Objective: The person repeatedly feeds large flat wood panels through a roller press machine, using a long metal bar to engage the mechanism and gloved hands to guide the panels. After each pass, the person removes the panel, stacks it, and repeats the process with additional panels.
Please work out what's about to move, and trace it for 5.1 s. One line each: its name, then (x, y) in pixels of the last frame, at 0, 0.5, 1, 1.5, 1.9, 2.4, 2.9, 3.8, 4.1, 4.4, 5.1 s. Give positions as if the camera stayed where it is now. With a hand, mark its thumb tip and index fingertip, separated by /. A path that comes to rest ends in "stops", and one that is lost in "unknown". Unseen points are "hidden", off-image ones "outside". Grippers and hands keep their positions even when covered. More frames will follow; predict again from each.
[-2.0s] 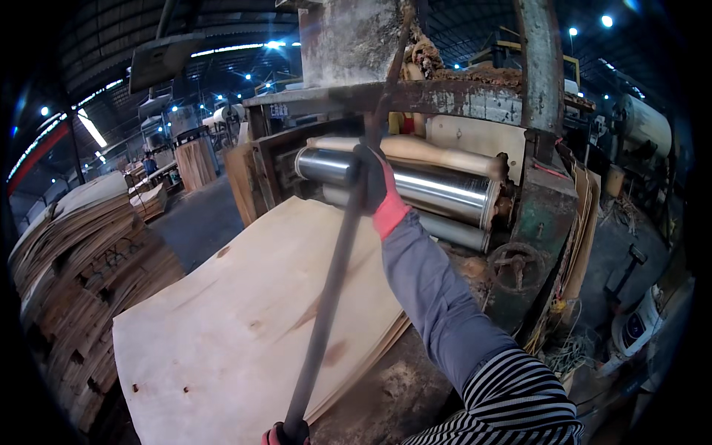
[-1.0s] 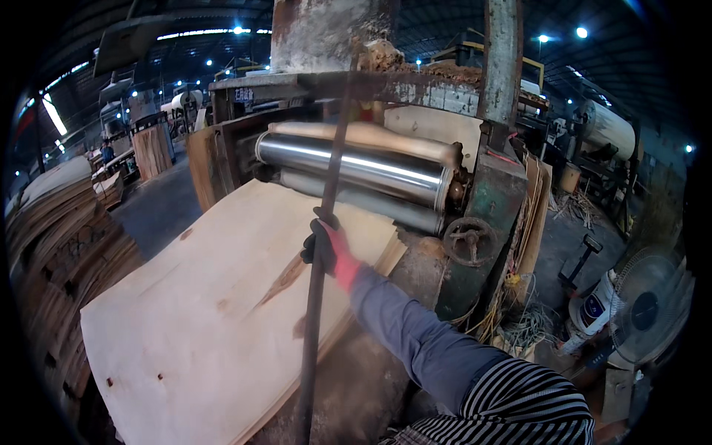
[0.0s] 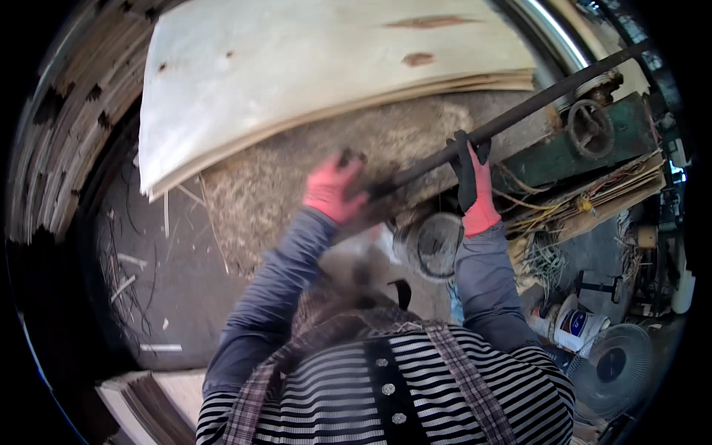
long metal bar: (506, 120) outside stops
wood veneer sheet: (323, 50) (323, 50) (332, 60) (253, 19) outside outside hidden hidden hidden hidden hidden
wood veneer sheet: hidden hidden hidden (139, 62) (139, 62) outside outside outside outside hidden hidden
wood veneer sheet: hidden hidden hidden hidden hidden hidden hidden (238, 25) (239, 9) (221, 12) outside
left hand: (361, 192)/(360, 161) (154, 277)/(146, 266) (120, 183)/(117, 168) (128, 108)/(134, 103) (162, 47)/(171, 48) (159, 39)/(166, 44) (147, 33)/(157, 27) (179, 32)/(184, 30) (170, 21)/(177, 13) outside (183, 35)/(190, 27)
right hand: (468, 141)/(473, 129) (318, 149)/(359, 127) (154, 112)/(161, 74) (132, 70)/(141, 46) (201, 22)/(211, 3) (199, 44)/(217, 24) (124, 61)/(130, 49) (285, 3)/outside (190, 43)/(205, 31) (151, 91)/(163, 72) (200, 14)/outside

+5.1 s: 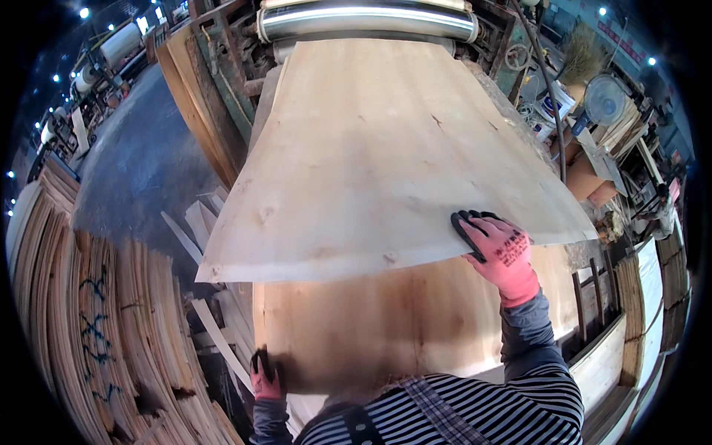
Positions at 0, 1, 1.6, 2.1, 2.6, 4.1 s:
wood veneer sheet: (378, 145) (357, 227) hidden hidden hidden hidden
wood veneer sheet: (384, 317) (313, 359) (364, 225) (395, 86) (337, 191) hidden
wood veneer sheet: hidden hidden (378, 360) (378, 360) (356, 287) (356, 76)
left hand: (277, 365)/(263, 349) (227, 359)/(225, 337) (287, 369)/(260, 349) (276, 357)/(255, 343) (255, 359)/(259, 329) (251, 366)/(248, 352)
right hand: (468, 255)/(463, 219) (502, 357)/(510, 333) (476, 314)/(467, 282) (403, 192)/(407, 165) (472, 369)/(478, 345) (420, 377)/(419, 346)

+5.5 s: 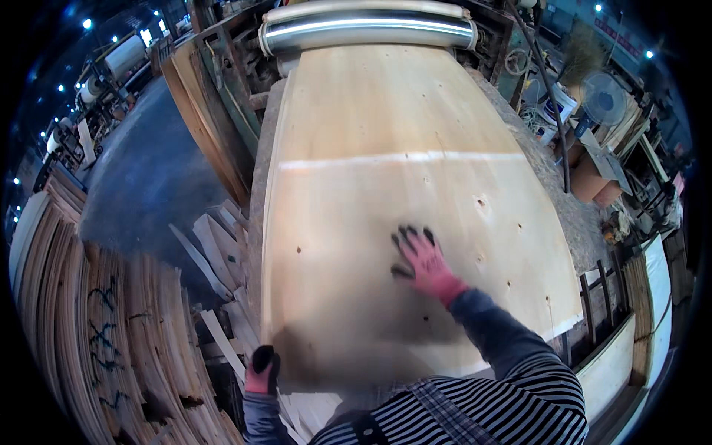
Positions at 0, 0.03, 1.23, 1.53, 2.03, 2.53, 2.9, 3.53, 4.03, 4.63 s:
wood veneer sheet: (395, 245) (395, 245) (389, 134) (419, 97) (419, 97) hidden hidden hidden hidden hidden
wood veneer sheet: hidden hidden (397, 291) (397, 291) (438, 249) (519, 275) (446, 163) (374, 116) hidden hidden
wood veneer sheet: hidden hidden hidden hidden hidden hidden (432, 311) (432, 311) (365, 290) (362, 297)
left hand: (272, 353)/(270, 346) (272, 353)/(269, 344) (280, 344)/(261, 335) (270, 350)/(260, 336) (245, 332)/(232, 302) (263, 338)/(247, 322) (258, 350)/(249, 335) (278, 353)/(261, 337) (284, 319)/(270, 303) (260, 309)/(259, 291)
right hand: (396, 273)/(399, 237) (403, 301)/(405, 264) (426, 220)/(428, 191) (400, 235)/(408, 204) (433, 371)/(440, 342) (465, 380)/(483, 345) (445, 258)/(446, 226) (406, 257)/(408, 226) (431, 371)/(436, 339) (428, 348)/(436, 315)

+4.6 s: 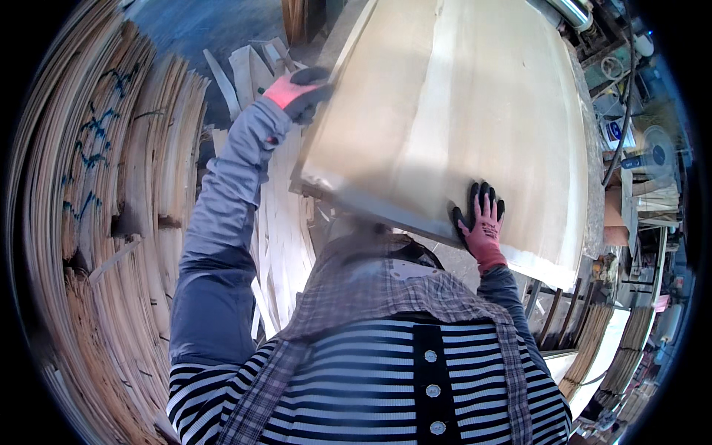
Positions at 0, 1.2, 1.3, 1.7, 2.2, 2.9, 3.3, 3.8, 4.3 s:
wood veneer sheet: (462, 111) (503, 62) (507, 45) (512, 7) hidden hidden hidden hidden hidden
wood veneer sheet: hidden hidden hidden (456, 136) (495, 94) (585, 92) (592, 57) (548, 14) outside
wood veneer sheet: hidden hidden hidden hidden hidden hidden (473, 204) (473, 204) (513, 77)
left hand: (329, 92)/(328, 80) (335, 91)/(341, 69) (312, 112)/(313, 97) (305, 129)/(304, 130) (305, 127)/(302, 126) (320, 89)/(339, 68) (290, 151)/(279, 130) (301, 131)/(294, 119) (368, 108)/(389, 87)
right hand: (457, 224)/(477, 193) (481, 240)/(504, 215) (495, 226)/(513, 194) (498, 95)/(504, 76) (613, 174)/(621, 117) (464, 290)/(496, 251) (515, 188)/(532, 161) (495, 80)/(510, 66) (459, 258)/(480, 224)

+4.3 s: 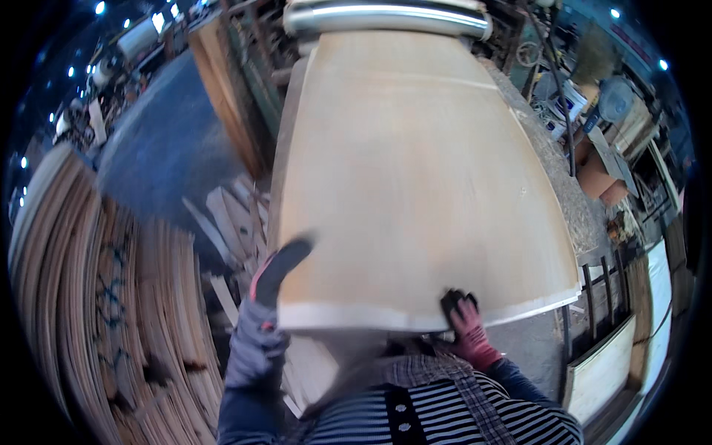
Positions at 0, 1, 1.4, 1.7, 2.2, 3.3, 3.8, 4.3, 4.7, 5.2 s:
wood veneer sheet: (417, 184) (453, 99) (420, 84) (414, 74) (414, 74) hidden hidden hidden hidden hidden
wood veneer sheet: hidden (412, 206) (412, 206) (412, 206) (390, 219) (380, 181) (423, 82) (412, 54) hidden hidden
wood veneer sheet: hidden hidden hidden hidden hidden (391, 292) (391, 292) (425, 179) (394, 229) (354, 246)
left hand: (305, 271)/(316, 248) (295, 312)/(278, 301) (281, 306)/(286, 300) (296, 321)/(284, 293) (316, 308)/(309, 280) (310, 314)/(292, 291) (318, 306)/(288, 295) (300, 285)/(301, 277) (286, 286)/(279, 276) (291, 302)/(284, 287)
right hand: (448, 340)/(456, 306) (440, 204)/(442, 178) (421, 153)/(426, 135) (414, 173)/(422, 148) (435, 336)/(441, 299) (464, 248)/(467, 219) (418, 153)/(421, 133) (423, 315)/(432, 280) (434, 335)/(437, 302) (508, 288)/(511, 263)

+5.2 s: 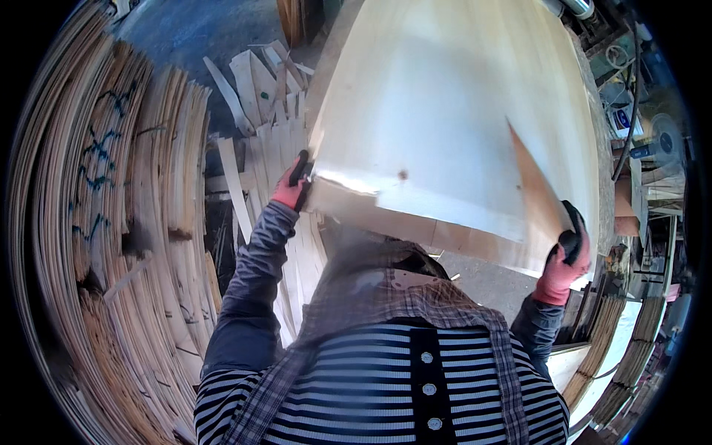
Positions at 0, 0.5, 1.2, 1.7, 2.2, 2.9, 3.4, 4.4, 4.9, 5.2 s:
wood veneer sheet: (456, 111) (529, 12) outside hidden hidden hidden hidden hidden hidden hidden
wood veneer sheet: hidden (465, 161) (513, 97) (480, 110) (544, 32) outside hidden hidden hidden hidden
wood veneer sheet: hidden hidden hidden hidden (481, 175) (481, 175) (492, 116) (476, 119) (475, 122) (485, 80)
left hand: (307, 174)/(304, 155) (309, 181)/(306, 161) (353, 164)/(347, 124) (291, 143)/(274, 109) (313, 176)/(306, 166) (304, 182)/(294, 168) (328, 99)/(340, 83) (343, 189)/(342, 161) (333, 163)/(357, 136) (332, 202)/(315, 169)
right hand: (562, 234)/(573, 210) (510, 109)/(516, 89) (452, 260)/(468, 217) (564, 290)/(589, 257) (529, 151)/(539, 126) (466, 196)/(474, 152) (513, 261)/(531, 232) (461, 256)/(483, 207) (471, 259)/(500, 225) (544, 249)/(558, 220)

